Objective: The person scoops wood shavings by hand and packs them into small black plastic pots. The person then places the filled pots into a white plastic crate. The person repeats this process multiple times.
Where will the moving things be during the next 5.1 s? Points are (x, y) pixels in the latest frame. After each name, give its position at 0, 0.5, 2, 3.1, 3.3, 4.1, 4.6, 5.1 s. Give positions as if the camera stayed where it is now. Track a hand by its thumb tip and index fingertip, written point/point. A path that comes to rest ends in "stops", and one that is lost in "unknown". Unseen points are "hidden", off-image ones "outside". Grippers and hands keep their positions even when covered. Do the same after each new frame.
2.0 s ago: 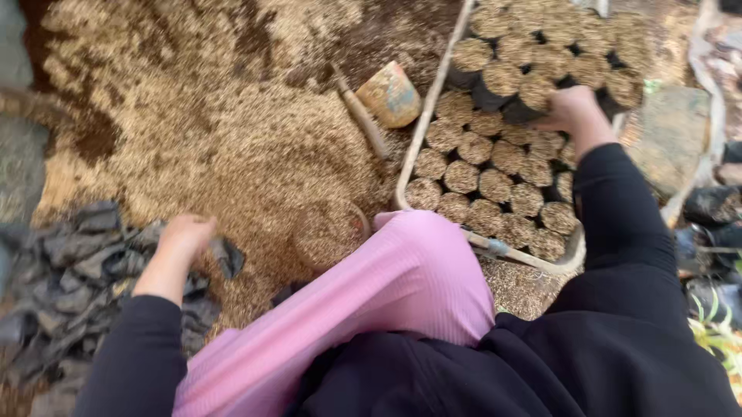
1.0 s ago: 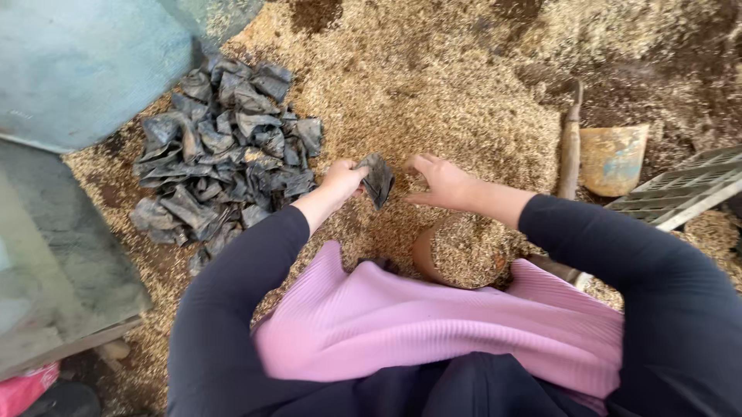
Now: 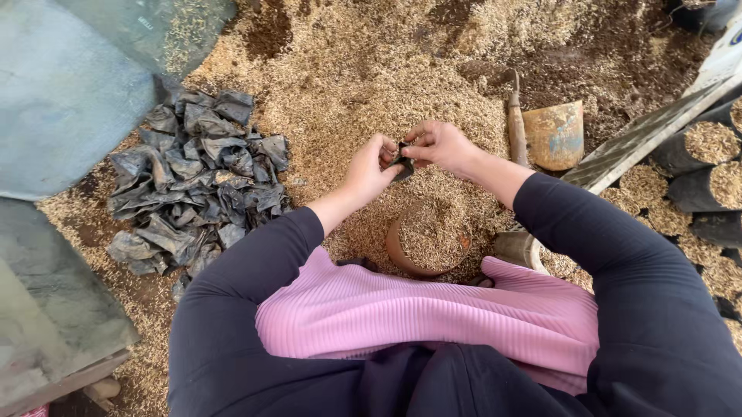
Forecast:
small black plastic pot: (401, 162) (373, 158) (400, 184) (404, 186) (406, 185) (402, 186) (409, 186) (397, 194)
left hand: (400, 166)/(392, 148) (362, 152)/(359, 149) (383, 178)/(384, 171) (388, 184)/(403, 168) (391, 185)/(401, 167) (384, 189)/(397, 171) (393, 187)/(410, 169) (385, 187)/(399, 166)
right hand: (406, 153)/(405, 145) (388, 204)/(387, 165) (417, 175)/(414, 150) (423, 188)/(428, 157) (428, 182)/(426, 167) (422, 169)/(427, 146) (424, 173)/(420, 167) (426, 205)/(400, 189)

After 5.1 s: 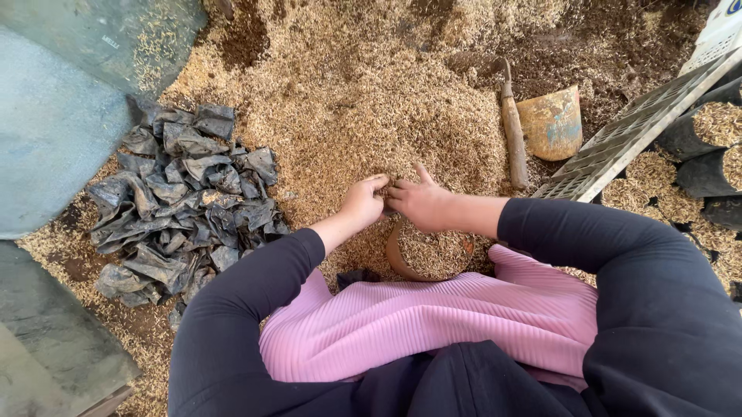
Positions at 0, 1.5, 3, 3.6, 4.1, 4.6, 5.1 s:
small black plastic pot: (391, 203) (412, 216) (420, 222) (417, 218) (411, 217) (410, 228) (409, 222)
left hand: (378, 197)/(391, 173) (404, 217)/(419, 203) (400, 235)/(412, 228) (407, 240)/(411, 233) (414, 213)/(407, 209) (406, 213)/(403, 216) (407, 213)/(402, 214)
right hand: (422, 212)/(394, 197) (439, 231)/(419, 220) (450, 229)/(434, 220) (431, 223)/(422, 219) (431, 192)/(418, 181) (434, 250)/(421, 238) (431, 233)/(418, 224)

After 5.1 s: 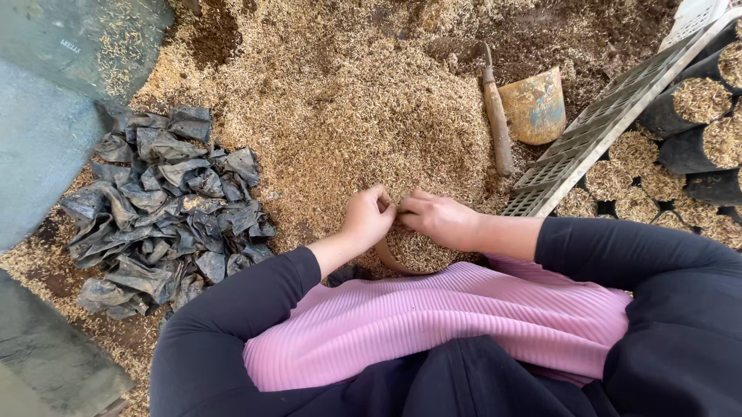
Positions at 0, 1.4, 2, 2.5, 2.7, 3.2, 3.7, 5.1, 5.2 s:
small black plastic pot: (397, 214) (408, 218) (415, 221) (419, 218) (419, 218) (415, 204) (408, 214) stops
left hand: (394, 205)/(389, 206) (393, 230)/(400, 223) (404, 238)/(416, 226) (405, 237)/(410, 230) (408, 238)/(415, 229) (416, 200)/(411, 198) (401, 208)/(399, 204) (400, 239)/(412, 226) (401, 237)/(408, 227)
right hand: (419, 225)/(405, 216) (425, 228)/(418, 218) (423, 224)/(416, 210) (427, 224)/(416, 215) (428, 219)/(422, 213) (421, 180)/(416, 169) (423, 217)/(408, 207) (425, 221)/(409, 207) (428, 223)/(410, 214)

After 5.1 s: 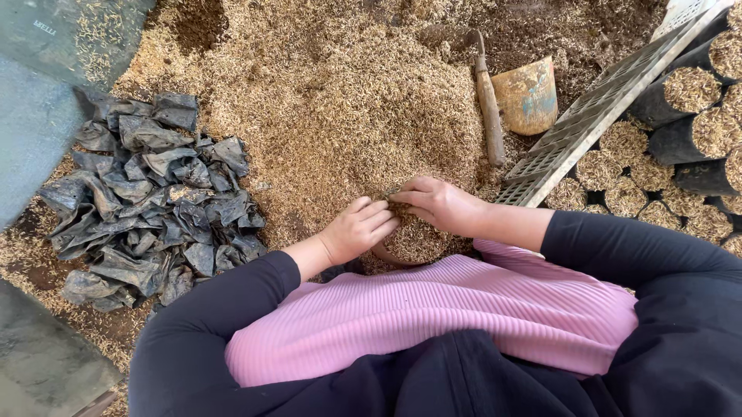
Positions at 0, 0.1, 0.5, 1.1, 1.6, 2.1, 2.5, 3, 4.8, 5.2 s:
left hand: (384, 233)/(396, 220) (386, 231)/(393, 221) (386, 228)/(388, 221) (388, 226)/(393, 219) (387, 230)/(398, 201) (379, 229)/(390, 218) (383, 228)/(389, 220) (397, 204)/(385, 182) (262, 156)/(238, 164) (222, 219)/(209, 208)
right hand: (410, 215)/(394, 201) (413, 217)/(394, 208) (405, 199)/(392, 193) (414, 211)/(397, 207) (434, 225)/(417, 189) (415, 201)/(403, 190) (414, 226)/(408, 217) (401, 205)/(390, 181) unknown

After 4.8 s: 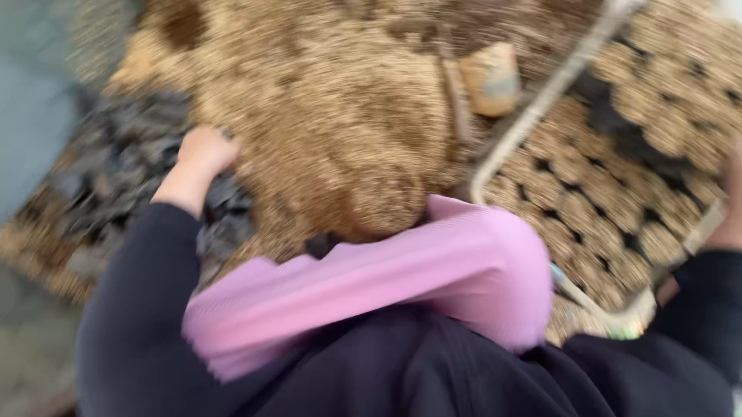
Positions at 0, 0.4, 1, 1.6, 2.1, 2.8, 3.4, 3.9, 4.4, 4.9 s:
small black plastic pot: hidden (177, 175) (266, 145) (312, 125) (310, 135) (363, 168) (380, 178) (376, 176) (374, 180) (371, 174)
left hand: (244, 139)/(223, 148) (210, 198)/(199, 189) (262, 136)/(254, 128) (292, 132)/(287, 115) (292, 137)/(301, 131) (357, 169)/(353, 161) (363, 178)/(373, 169) (361, 177)/(369, 163) (362, 183)/(368, 163) (353, 185)/(363, 165)

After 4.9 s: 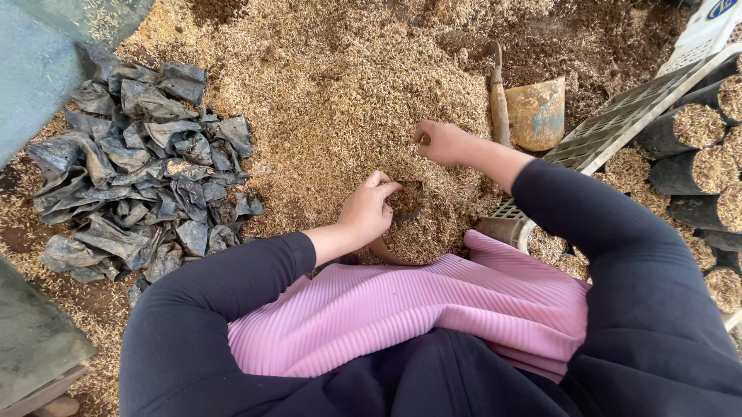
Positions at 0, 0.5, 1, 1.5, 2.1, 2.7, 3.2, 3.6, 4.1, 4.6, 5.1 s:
small black plastic pot: (405, 200) (407, 199) (391, 202) (404, 204) (403, 206) (393, 209) (398, 200) (398, 208) (387, 200) (395, 212) (396, 211)
left hand: (383, 209)/(397, 188) (390, 198)/(404, 184) (381, 194)/(395, 179) (392, 206)/(403, 189) (377, 219)/(389, 210) (382, 222)/(383, 219) (395, 198)/(387, 191) (384, 198)/(380, 197) (376, 193)/(373, 196) (385, 221)/(382, 205) (380, 226)/(392, 217)
right hand: (413, 159)/(414, 146) (407, 171)/(405, 149) (413, 212)/(399, 204) (414, 159)/(421, 142) (421, 194)/(402, 179) (416, 214)/(405, 212) (386, 178)/(375, 159) (410, 206)/(396, 194) (407, 213)/(391, 206) (409, 163)/(405, 156) (400, 193)/(386, 188)

